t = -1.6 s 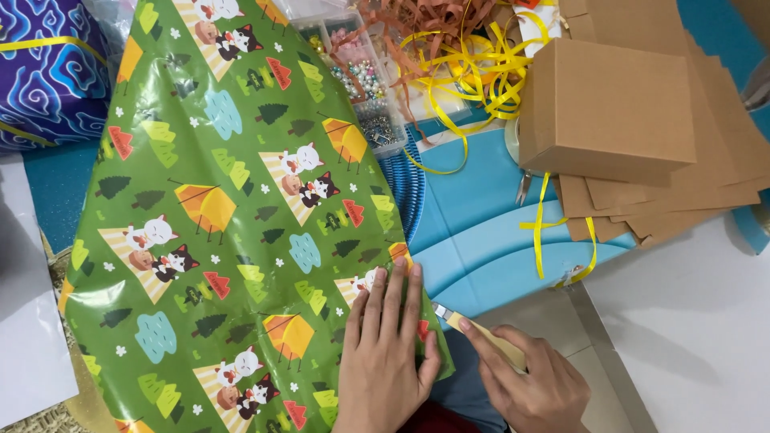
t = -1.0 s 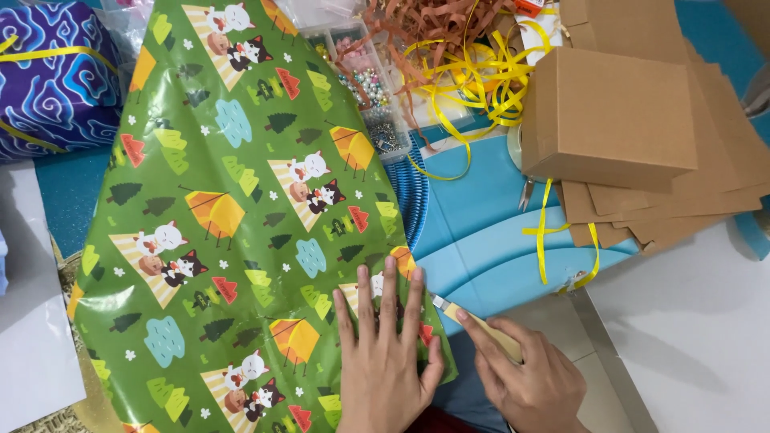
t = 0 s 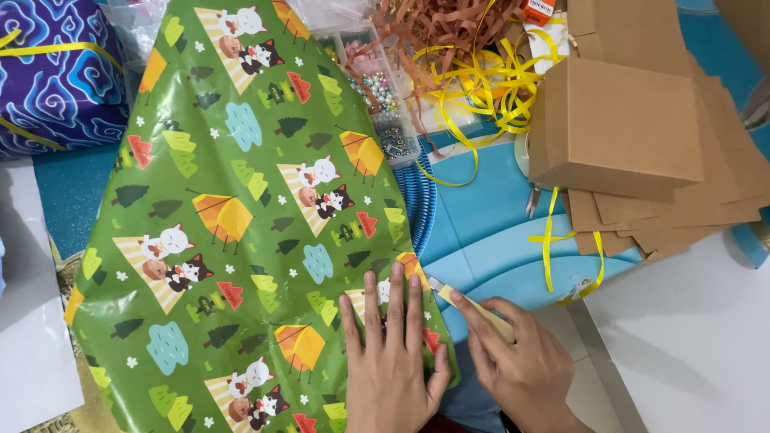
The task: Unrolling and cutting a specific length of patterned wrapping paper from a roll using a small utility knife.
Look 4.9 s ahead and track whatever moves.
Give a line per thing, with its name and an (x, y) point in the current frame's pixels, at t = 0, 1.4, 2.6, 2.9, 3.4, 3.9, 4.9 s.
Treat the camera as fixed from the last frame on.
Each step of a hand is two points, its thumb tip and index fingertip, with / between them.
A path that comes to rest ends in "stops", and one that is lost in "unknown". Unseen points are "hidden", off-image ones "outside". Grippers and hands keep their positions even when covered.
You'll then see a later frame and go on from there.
cream-handled utility knife: (480, 314) (484, 343) (483, 346) (482, 338) (478, 332) (482, 341) (480, 341)
green camping-print wrapping paper sheet: (255, 250) (275, 277) (268, 291) (270, 289) (272, 294) (273, 301) (278, 324)
left hand: (448, 344)/(415, 275) (419, 312)/(406, 248) (424, 378)/(421, 285) (422, 381)/(425, 300) (428, 381)/(426, 302) (427, 358)/(422, 268) (425, 346)/(407, 266)
right hand: (481, 316)/(457, 293) (479, 345)/(465, 327) (481, 350)/(465, 331) (481, 340)/(465, 323) (476, 330)/(458, 316) (472, 340)/(465, 323) (470, 341)/(462, 323)

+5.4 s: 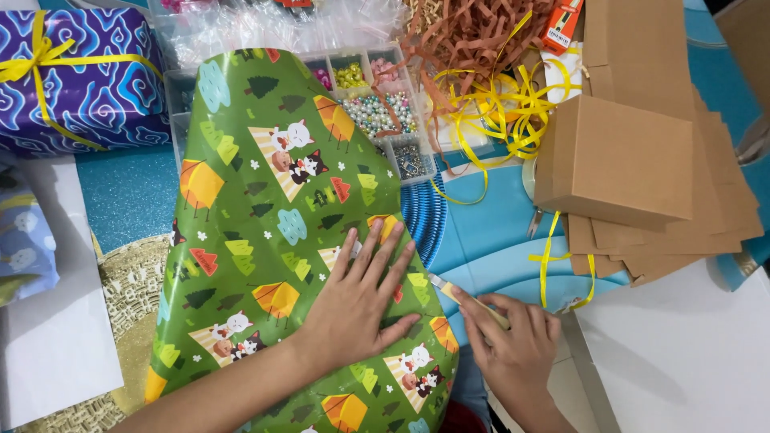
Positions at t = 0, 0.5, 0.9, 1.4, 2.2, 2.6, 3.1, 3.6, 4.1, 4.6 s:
cream-handled utility knife: (475, 306) (472, 293) (478, 313) (469, 290) (468, 286) (471, 305) (466, 291) (463, 280) (469, 303) (467, 299)
green camping-print wrapping paper sheet: (303, 295) (303, 296) (303, 307) (304, 303) (307, 316) (309, 327) (307, 325) (308, 327) (316, 352) (318, 349)
right hand: (468, 304)/(458, 289) (464, 294)/(456, 279) (471, 312)/(463, 296) (461, 290)/(454, 273) (458, 287)/(450, 270) (462, 306)/(453, 289) (457, 291)/(450, 275) (455, 282)/(448, 264) (463, 304)/(451, 288) (462, 303)/(450, 284)

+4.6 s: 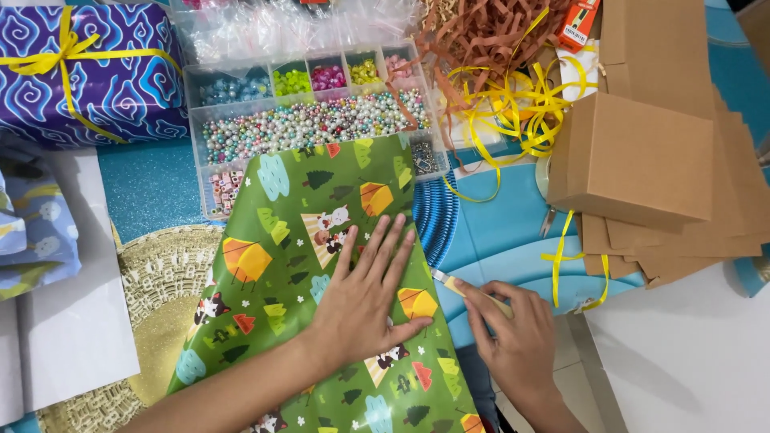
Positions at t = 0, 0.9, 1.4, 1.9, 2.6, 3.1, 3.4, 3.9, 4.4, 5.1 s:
cream-handled utility knife: (476, 297) (471, 292) (467, 285) (464, 268) (469, 285) (464, 266) (465, 271) (467, 277) (462, 260) (465, 271)
green camping-print wrapping paper sheet: (327, 343) (329, 340) (326, 338) (328, 340) (330, 354) (329, 349) (330, 359) (332, 361) stops
left hand: (437, 321)/(415, 231) (430, 313)/(417, 242) (431, 315)/(406, 224) (433, 317)/(403, 223) (422, 298)/(410, 216) (422, 297)/(409, 215) (425, 306)/(413, 225) (428, 313)/(406, 216) (430, 311)/(407, 212) (428, 290)/(413, 218)
right hand: (472, 301)/(460, 282) (465, 298)/(456, 279) (457, 291)/(449, 272) (454, 273)/(446, 257) (462, 290)/(454, 272) (455, 270)/(446, 256) (456, 278)/(449, 260) (460, 284)/(451, 266) (455, 265)/(445, 251) (459, 277)/(450, 259)

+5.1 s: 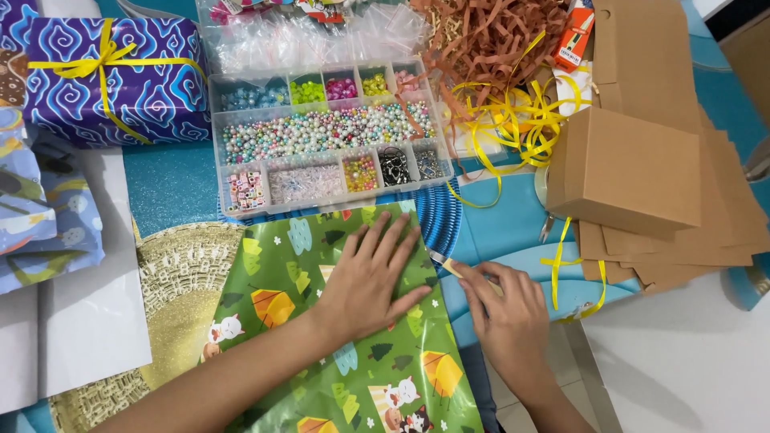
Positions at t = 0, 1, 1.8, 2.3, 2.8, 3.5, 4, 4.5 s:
cream-handled utility knife: (469, 275) (465, 251) (466, 257) (462, 245) (460, 243) (454, 241) (466, 242) (505, 268)
left hand: (434, 293)/(419, 225) (438, 316)/(415, 218) (435, 287)/(422, 219) (435, 288)/(423, 219) (435, 287)/(421, 221) (433, 287)/(421, 221) (434, 286)/(419, 220) (410, 289)/(411, 225)
right hand: (463, 282)/(454, 264) (458, 257)/(449, 241) (463, 263)/(452, 244) (457, 251)/(446, 232) (455, 249)/(446, 231) (454, 246)/(449, 231) (470, 253)/(469, 235) (512, 259)/(489, 279)

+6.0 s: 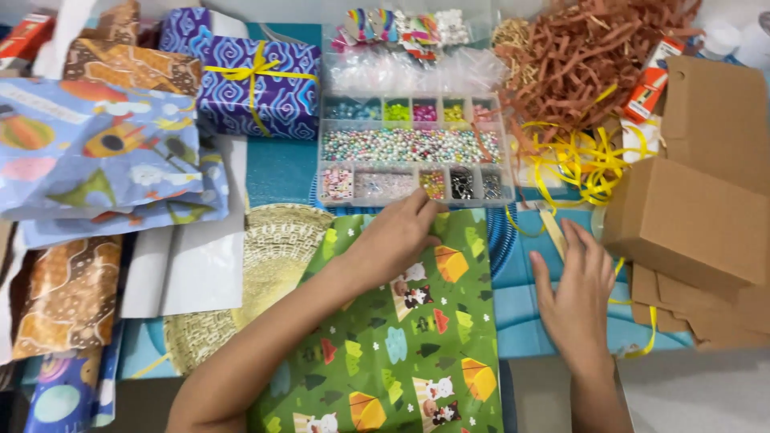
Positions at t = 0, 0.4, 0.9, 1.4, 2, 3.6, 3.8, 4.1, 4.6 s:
cream-handled utility knife: (556, 236) (566, 261) stops
green camping-print wrapping paper sheet: (391, 343) (409, 312) (447, 268) (447, 254) (435, 255) (537, 210) (494, 209) (456, 104) (456, 104)
green camping-print wrapping paper sheet: hidden hidden hidden hidden hidden hidden (175, 263) (374, 203) (428, 188)
left hand: (439, 245)/(440, 210) (418, 242)/(409, 195) (322, 310)/(342, 312) (335, 306)/(329, 307) (286, 285)/(302, 299) unknown
right hand: (532, 261)/(559, 226) (507, 294)/(531, 285) (562, 253)/(588, 237) (575, 243)/(602, 233) (567, 243)/(594, 231) (666, 151)/(687, 136) (602, 115)/(619, 96) (568, 151)/(498, 175) (538, 152)/(554, 108)

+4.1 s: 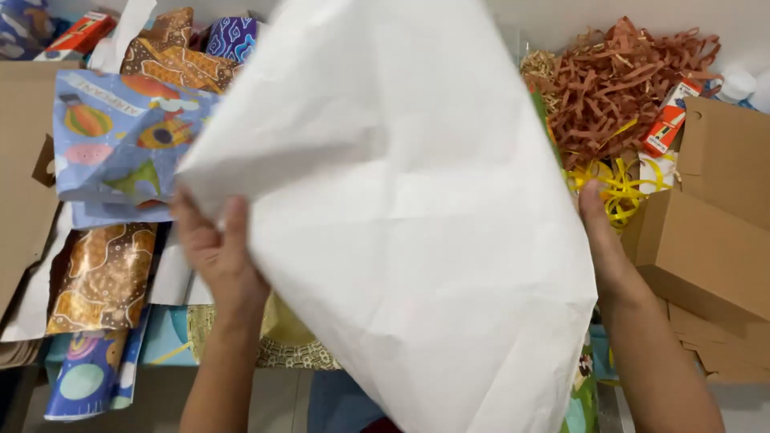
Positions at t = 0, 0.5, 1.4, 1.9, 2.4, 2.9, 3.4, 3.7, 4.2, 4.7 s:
green camping-print wrapping paper sheet: (403, 216) (451, 206) (503, 284) (494, 281) (485, 288) (490, 278) (463, 279) (463, 278) (463, 253) (455, 260)
left hand: (235, 202)/(187, 174) (355, 192)/(343, 140) (358, 215)/(353, 216) (314, 212)/(338, 226) (362, 237)/(347, 198) (327, 218)/(358, 218) (349, 247)/(338, 214) (358, 278)/(343, 240) (335, 253)/(334, 243) (344, 289)/(345, 259)
right hand: (592, 182)/(520, 199) (559, 180)/(575, 140) (597, 207)/(593, 220) (595, 209)/(577, 211) (585, 225)/(565, 181) (588, 219)/(594, 174) (566, 278)/(572, 212) (566, 268)/(565, 249) (566, 286)/(563, 270) (555, 304)/(577, 293)

